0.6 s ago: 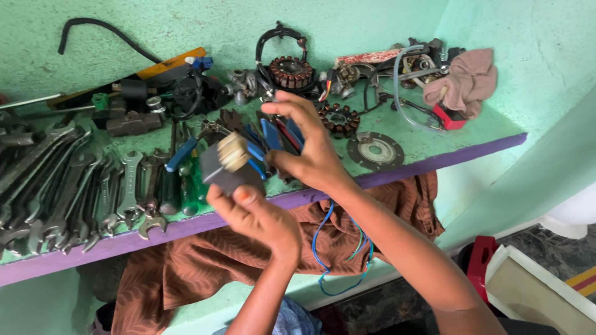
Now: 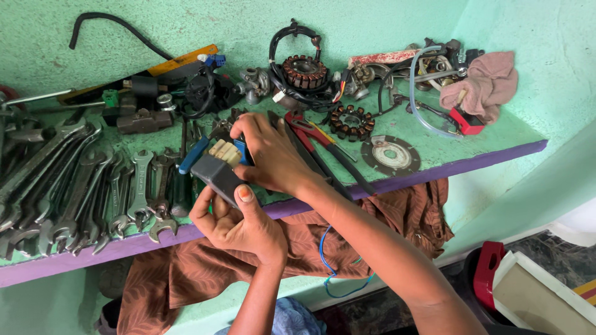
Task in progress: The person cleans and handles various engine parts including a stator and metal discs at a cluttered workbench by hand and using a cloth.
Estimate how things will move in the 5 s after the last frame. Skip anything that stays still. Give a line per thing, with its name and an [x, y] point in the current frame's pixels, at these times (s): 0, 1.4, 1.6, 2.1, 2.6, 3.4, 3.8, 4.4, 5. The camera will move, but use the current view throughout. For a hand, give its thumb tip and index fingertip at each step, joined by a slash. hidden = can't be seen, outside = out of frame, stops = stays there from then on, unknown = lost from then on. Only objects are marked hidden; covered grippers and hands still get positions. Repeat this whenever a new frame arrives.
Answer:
black ignition module with cream connector: [220, 172] [371, 165] [383, 158] [353, 47] [379, 46] [348, 56] [346, 67] stops
left hand: [243, 188]/[212, 187] [371, 183]/[353, 148] [371, 176]/[369, 138] [324, 60]/[335, 40] [343, 69]/[346, 53] [359, 106]/[345, 77] [365, 105]/[353, 77] [364, 102]/[346, 79] [364, 101]/[355, 73]
right hand: [240, 172]/[239, 130] [378, 180]/[372, 144] [383, 175]/[380, 140] [350, 65]/[359, 32] [377, 61]/[392, 38] [372, 67]/[363, 51] [365, 79]/[365, 52] [426, 80]/[421, 76] [448, 115]/[442, 106]

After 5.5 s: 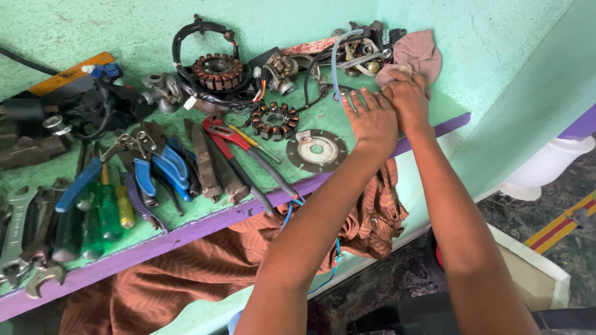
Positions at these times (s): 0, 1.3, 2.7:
pink cloth rag: [415, 59] [425, 67] [429, 72]
left hand: [381, 117]/[370, 92] [378, 110]/[371, 101] [370, 110]/[364, 104]
right hand: [387, 91]/[385, 90] [381, 86]/[388, 73] [377, 76]/[378, 69]

